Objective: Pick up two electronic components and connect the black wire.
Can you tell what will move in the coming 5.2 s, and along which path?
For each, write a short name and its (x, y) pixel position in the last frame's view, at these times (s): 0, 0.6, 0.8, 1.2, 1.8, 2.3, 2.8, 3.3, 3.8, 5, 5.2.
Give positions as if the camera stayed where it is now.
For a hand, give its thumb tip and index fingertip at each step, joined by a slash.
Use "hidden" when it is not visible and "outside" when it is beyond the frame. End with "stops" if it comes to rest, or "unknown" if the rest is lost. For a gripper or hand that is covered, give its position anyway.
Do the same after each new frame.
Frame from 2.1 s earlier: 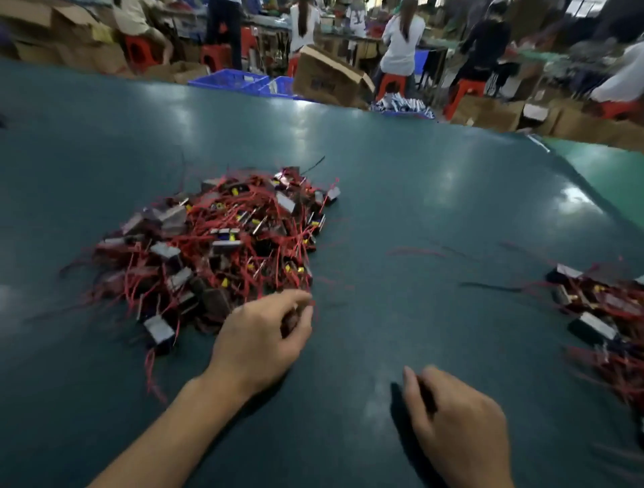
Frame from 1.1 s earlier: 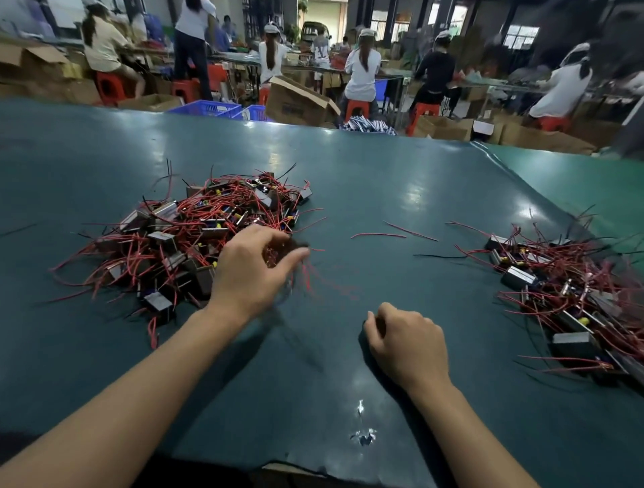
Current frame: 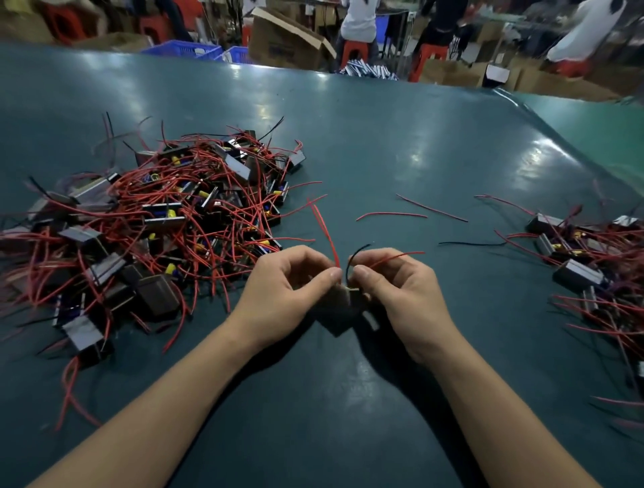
black ribbed electronic module with wires: (337, 300) (358, 304) (357, 312) (361, 314) (376, 335) (382, 345) (380, 346) (365, 354) (357, 371) (356, 375) (354, 385)
black electronic module with wires: (264, 249) (271, 258) (270, 255) (300, 304) (329, 325) (309, 306) (324, 307) (325, 336) (334, 338) (338, 340) (336, 345)
left hand: (336, 271)/(333, 274) (294, 265)/(276, 247) (305, 263)/(274, 248) (333, 286)/(310, 284) (316, 331)/(352, 317) (349, 291)/(296, 297) (342, 317)/(344, 301) (339, 288)/(319, 297) (354, 303)/(345, 282) (347, 287)/(346, 285) (353, 296)/(351, 291)
right hand: (353, 269)/(354, 262) (359, 280)/(358, 281) (358, 289)/(355, 270) (371, 278)/(369, 261) (394, 271)/(390, 260) (376, 274)/(384, 254) (375, 274)/(378, 268) (384, 283)/(386, 276) (363, 299)/(374, 278) (364, 288)/(373, 270) (365, 277)/(365, 267)

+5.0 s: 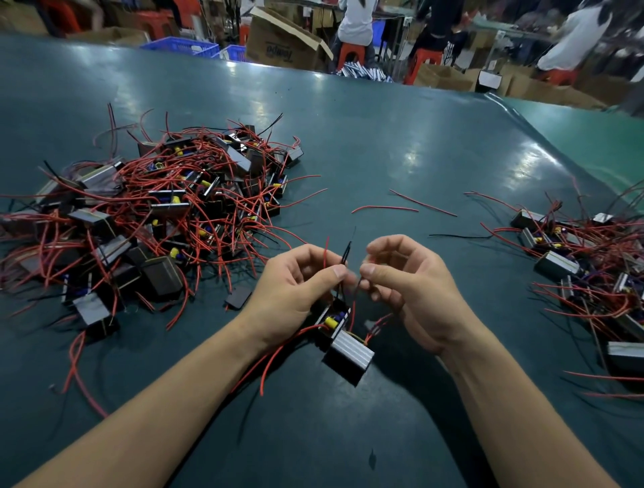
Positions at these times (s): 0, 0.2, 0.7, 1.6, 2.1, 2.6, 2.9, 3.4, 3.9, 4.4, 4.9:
black ribbed electronic module with wires: (351, 351) (349, 360) (347, 369) (340, 348) (324, 348) (307, 350) (306, 351) (305, 356) (315, 350) (309, 347) (307, 349)
black electronic module with wires: (334, 319) (333, 323) (335, 326) (327, 314) (320, 313) (321, 315) (325, 319) (326, 322) (325, 321) (324, 313) (325, 314)
left hand: (343, 271)/(342, 268) (349, 278)/(347, 274) (348, 283)/(345, 282) (343, 270)/(342, 270) (334, 271)/(336, 272) (334, 272)/(338, 275) (343, 275)/(347, 275) (346, 280)/(351, 288) (344, 276)/(350, 287) (336, 268)/(343, 278) (337, 272)/(345, 279)
right hand: (359, 272)/(368, 254) (361, 259)/(361, 251) (361, 267)/(365, 268) (361, 258)/(364, 266) (362, 260)/(368, 271) (353, 272)/(362, 266) (367, 272)/(372, 273) (363, 285)/(367, 292) (355, 270)/(371, 274) (379, 262)/(375, 253) (371, 270)/(370, 276)

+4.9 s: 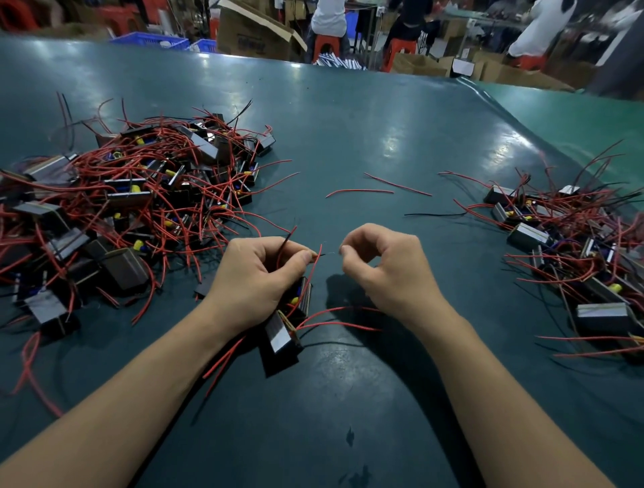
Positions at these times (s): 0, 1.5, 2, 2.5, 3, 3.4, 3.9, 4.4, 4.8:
black ribbed electronic module with wires: (281, 333) (275, 339) (276, 342) (279, 343) (285, 338) (285, 335) (279, 336) (282, 340) (275, 348)
black electronic module with wires: (298, 297) (300, 294) (299, 298) (301, 303) (301, 303) (299, 301) (290, 299) (291, 306) (289, 310)
left hand: (309, 253)/(316, 260) (306, 240)/(305, 240) (309, 245)/(306, 250) (319, 254)/(321, 253) (318, 257)/(319, 238) (317, 249)/(321, 250) (317, 248)/(321, 247) (313, 254)/(320, 250) (318, 258)/(326, 252)
right hand: (343, 250)/(342, 256) (327, 244)/(325, 241) (320, 245)/(322, 248) (327, 238)/(327, 241) (338, 242)/(337, 242) (338, 233)/(340, 240) (330, 241)/(331, 245) (330, 246)/(335, 245) (336, 251)/(335, 249)

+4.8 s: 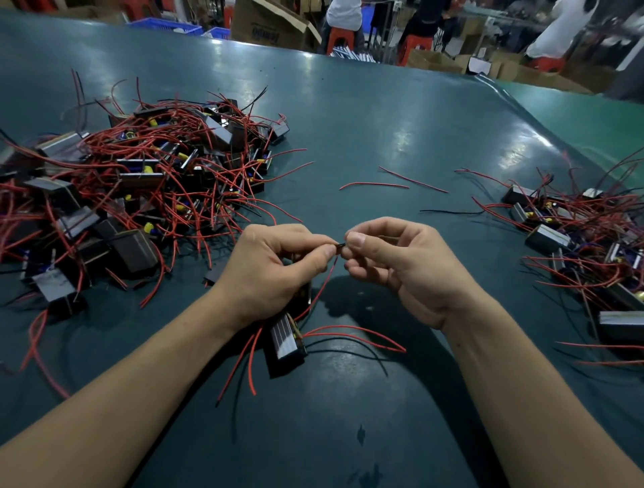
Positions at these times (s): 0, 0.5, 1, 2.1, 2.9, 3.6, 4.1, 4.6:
black ribbed electronic module with wires: (286, 338) (286, 322) (286, 332) (293, 335) (295, 326) (319, 301) (330, 301) (329, 308)
black electronic module with wires: (301, 300) (294, 287) (297, 296) (300, 300) (304, 288) (308, 268) stops
left hand: (333, 248)/(341, 242) (319, 229)/(325, 231) (327, 245)/(336, 244) (330, 248)/(339, 248) (322, 234)/(329, 206) (294, 212)/(298, 207) (308, 220)/(314, 204) (303, 214)/(306, 204)
right hand: (353, 242)/(351, 240) (341, 236)/(342, 238) (351, 236)/(349, 223) (351, 239)/(352, 233) (340, 246)/(333, 251) (373, 220)/(373, 221) (383, 219)/(385, 211) (380, 223)/(379, 215)

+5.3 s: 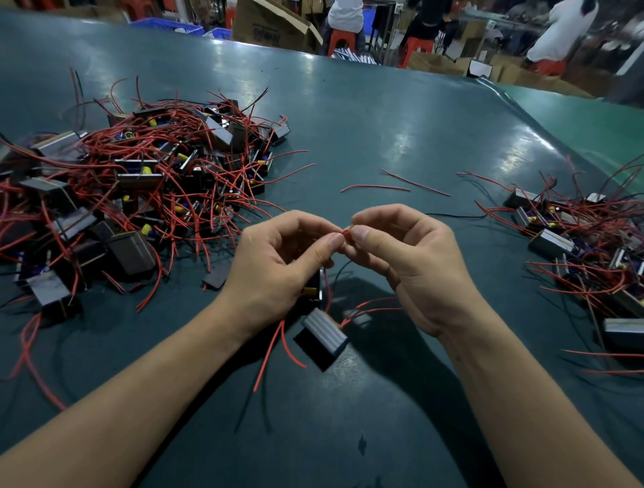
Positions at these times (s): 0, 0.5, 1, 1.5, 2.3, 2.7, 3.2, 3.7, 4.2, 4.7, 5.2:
black ribbed electronic module with wires: (325, 331) (300, 339) (292, 331) (293, 329) (287, 337) (281, 345) (283, 340) (275, 340) (274, 341) (271, 343) (269, 345)
black electronic module with wires: (313, 288) (309, 303) (301, 293) (300, 296) (296, 305) (295, 306) (292, 304) (291, 297) hidden hidden hidden
left hand: (339, 241)/(341, 237) (347, 253)/(349, 244) (329, 239)/(333, 232) (336, 240)/(340, 232) (330, 242)/(333, 243) (334, 248)/(338, 249) (331, 244)/(336, 246) (327, 237)/(334, 237) (330, 238)/(334, 238) (328, 238)/(331, 240) (334, 249)/(339, 250)
right hand: (353, 233)/(355, 225) (352, 255)/(352, 258) (386, 228)/(381, 217) (356, 240)/(357, 243) (352, 230)/(353, 236) (354, 230)/(357, 238) (356, 240)/(352, 227) (346, 244)/(342, 234) (343, 236)/(350, 259) (354, 240)/(349, 223) (350, 244)/(348, 241)

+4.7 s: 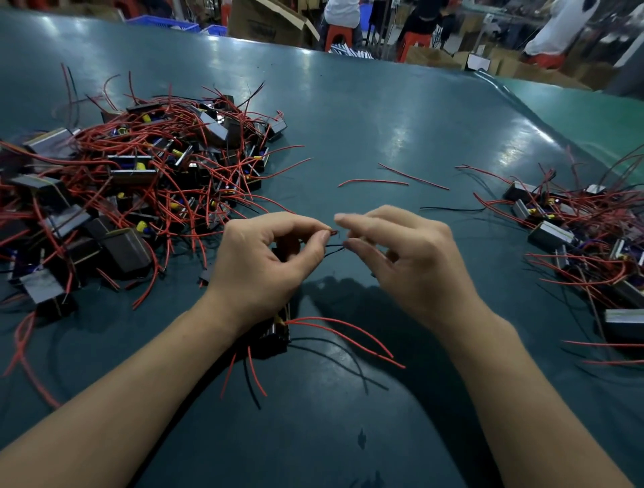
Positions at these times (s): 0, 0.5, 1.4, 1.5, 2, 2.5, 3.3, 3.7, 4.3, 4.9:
black ribbed electronic module with wires: (270, 337) (267, 340) (303, 313) (303, 313) (421, 286) (511, 264) (537, 272) stops
black electronic module with wires: hidden hidden (290, 270) (290, 270) (409, 245) (493, 227) (511, 237) stops
black electronic module with wires: hidden hidden hidden hidden hidden hidden (228, 231) (297, 251) (319, 249) (362, 249)
black electronic module with wires: hidden hidden hidden hidden hidden hidden hidden hidden (270, 257) (226, 256)
left hand: (325, 231)/(329, 234) (332, 242)/(337, 243) (255, 176)/(273, 189) (244, 173)/(265, 189) (275, 204)/(272, 215) (230, 210)/(210, 183) (235, 200)/(214, 202) (314, 231)/(306, 220) (276, 219)/(273, 173) (245, 277)/(247, 239)
right hand: (352, 233)/(346, 216) (348, 238)/(346, 234) (406, 173)/(403, 184) (281, 240)/(292, 227) (470, 229)/(465, 207) (418, 228)/(450, 230) (324, 245)/(337, 230) (293, 285)/(304, 219) (327, 246)/(331, 231) (352, 249)/(366, 241)

